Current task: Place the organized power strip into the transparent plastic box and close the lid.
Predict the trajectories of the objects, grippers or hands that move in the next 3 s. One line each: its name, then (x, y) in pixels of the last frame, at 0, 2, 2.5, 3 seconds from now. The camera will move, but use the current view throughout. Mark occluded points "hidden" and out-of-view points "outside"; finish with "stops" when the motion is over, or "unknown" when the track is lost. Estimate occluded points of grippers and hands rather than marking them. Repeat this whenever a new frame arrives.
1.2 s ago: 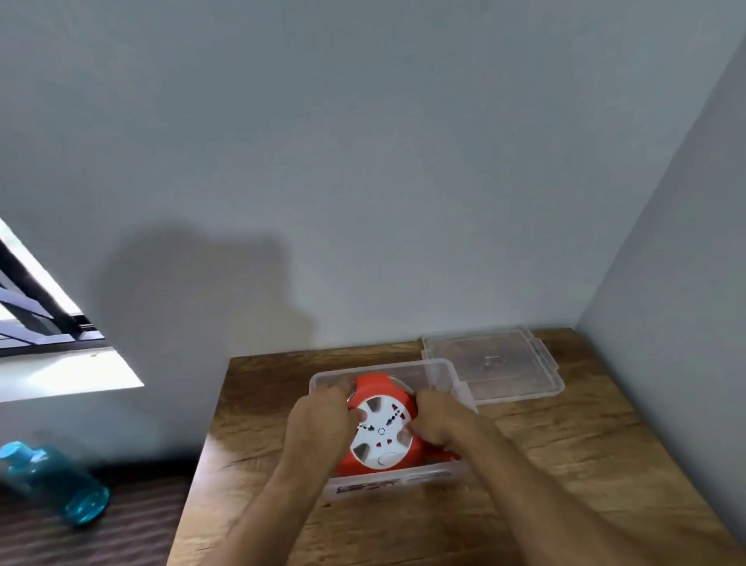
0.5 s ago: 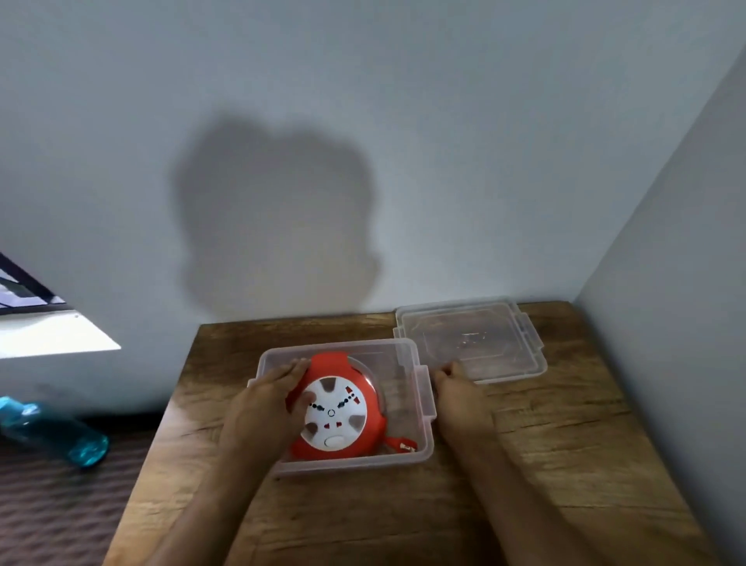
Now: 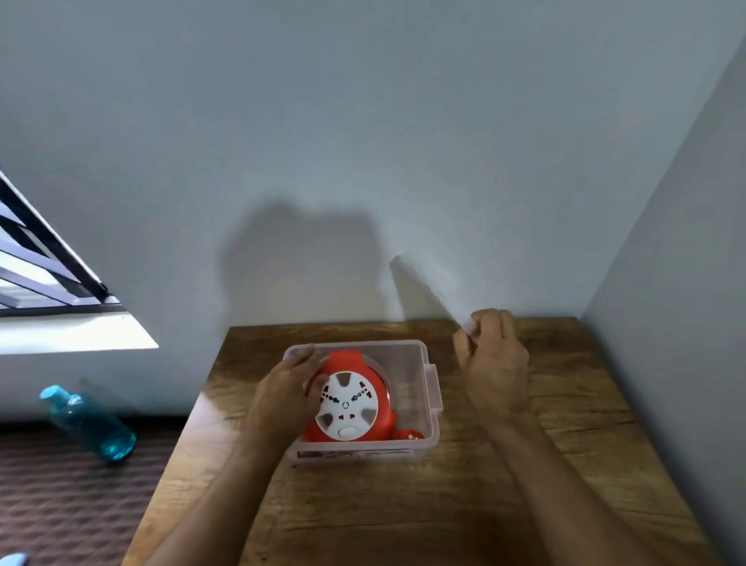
red and white power strip reel: (347, 401) (293, 373) stops
transparent plastic lid: (449, 298) hidden hidden (355, 395)

